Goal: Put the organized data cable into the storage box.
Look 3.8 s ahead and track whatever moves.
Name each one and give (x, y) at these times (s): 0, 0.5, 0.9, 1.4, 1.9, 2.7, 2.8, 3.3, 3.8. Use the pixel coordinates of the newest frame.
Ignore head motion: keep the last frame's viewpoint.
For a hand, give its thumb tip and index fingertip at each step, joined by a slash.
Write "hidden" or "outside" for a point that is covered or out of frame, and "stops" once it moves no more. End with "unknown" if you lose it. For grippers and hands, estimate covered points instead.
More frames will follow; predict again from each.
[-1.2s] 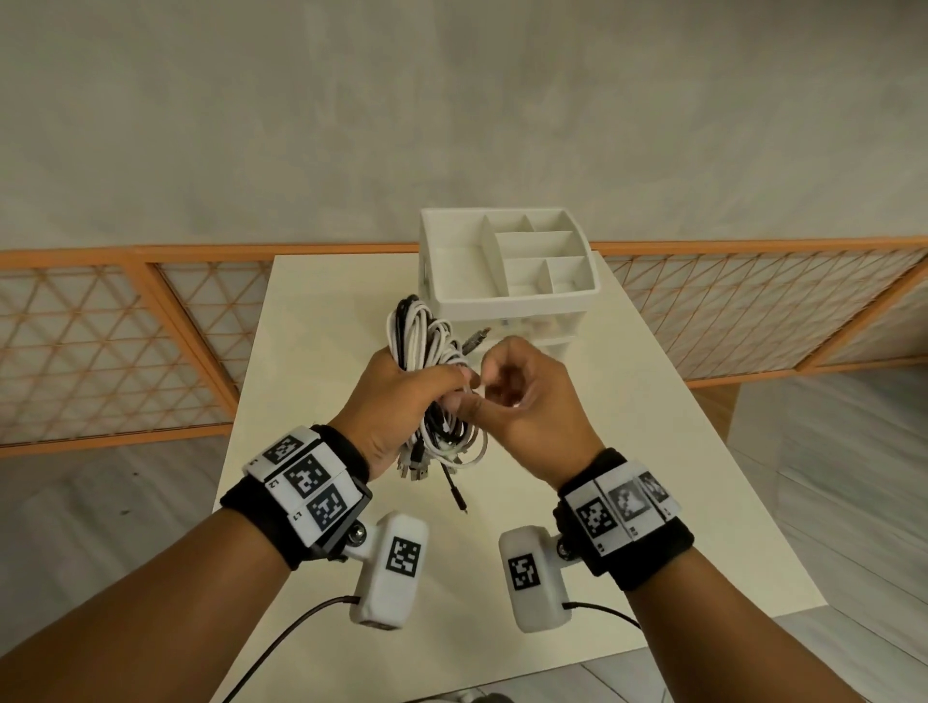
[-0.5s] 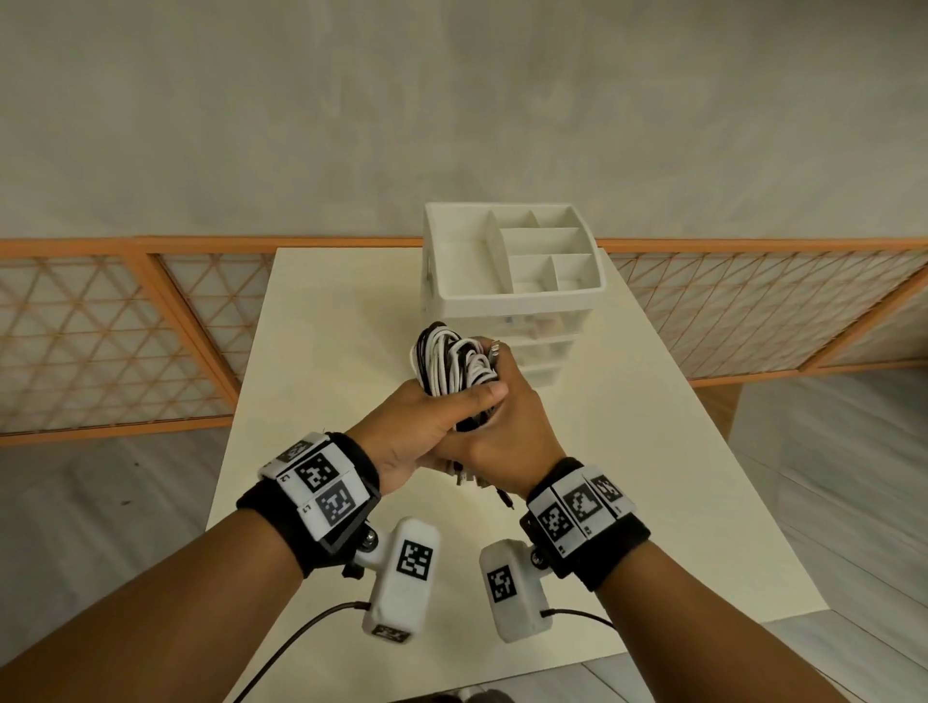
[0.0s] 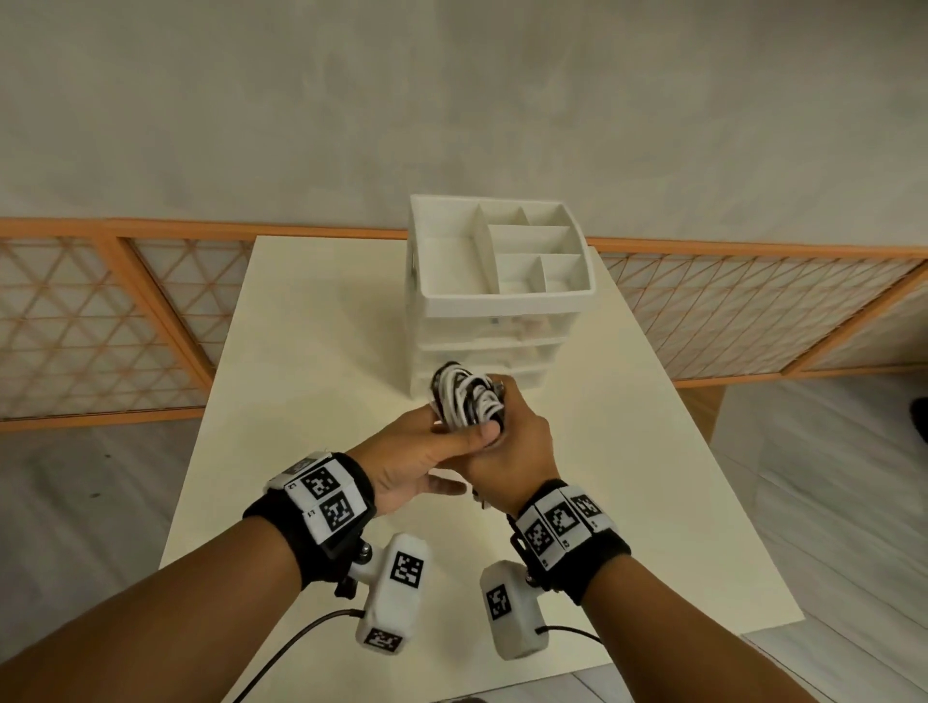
bundle of black and white data cables: (470, 409) (544, 392) (553, 391) (535, 342) (476, 369) (476, 388) (476, 388) (490, 390) (476, 362)
clear plastic storage box drawer: (493, 375) (493, 375) (493, 375) (492, 380) (487, 400) (495, 400) (495, 400) (495, 400) (491, 367)
left hand: (502, 430)/(493, 419) (498, 367)/(495, 364) (510, 380)/(506, 383) (478, 393)/(473, 359) (459, 425)/(458, 415) (506, 428)/(479, 384) (510, 429)/(481, 385) (495, 440)/(481, 383) (489, 431)/(472, 374)
right hand: (438, 441)/(471, 391) (523, 418)/(542, 383) (532, 420)/(548, 382) (520, 377)/(536, 324) (494, 401)/(466, 342) (482, 417)/(474, 359) (483, 412)/(475, 360) (496, 431)/(499, 386) (494, 387)/(489, 355)

